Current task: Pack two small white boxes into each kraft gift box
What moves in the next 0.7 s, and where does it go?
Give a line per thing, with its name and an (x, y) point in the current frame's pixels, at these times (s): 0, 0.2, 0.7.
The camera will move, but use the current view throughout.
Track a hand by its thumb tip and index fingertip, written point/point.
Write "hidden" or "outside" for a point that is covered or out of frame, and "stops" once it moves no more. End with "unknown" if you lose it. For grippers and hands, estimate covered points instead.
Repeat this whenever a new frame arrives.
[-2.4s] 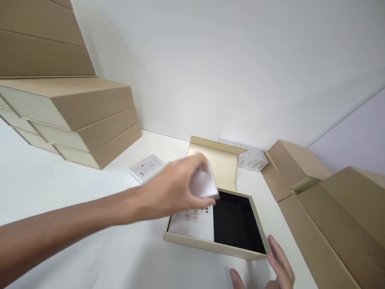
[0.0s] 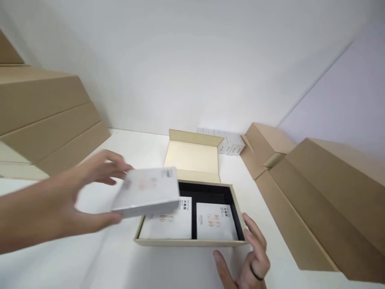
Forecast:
small white printed box: (173, 192) (221, 209) (212, 206)
right hand: (224, 246)/(246, 230) (229, 248)/(250, 234) (210, 250)/(210, 208)

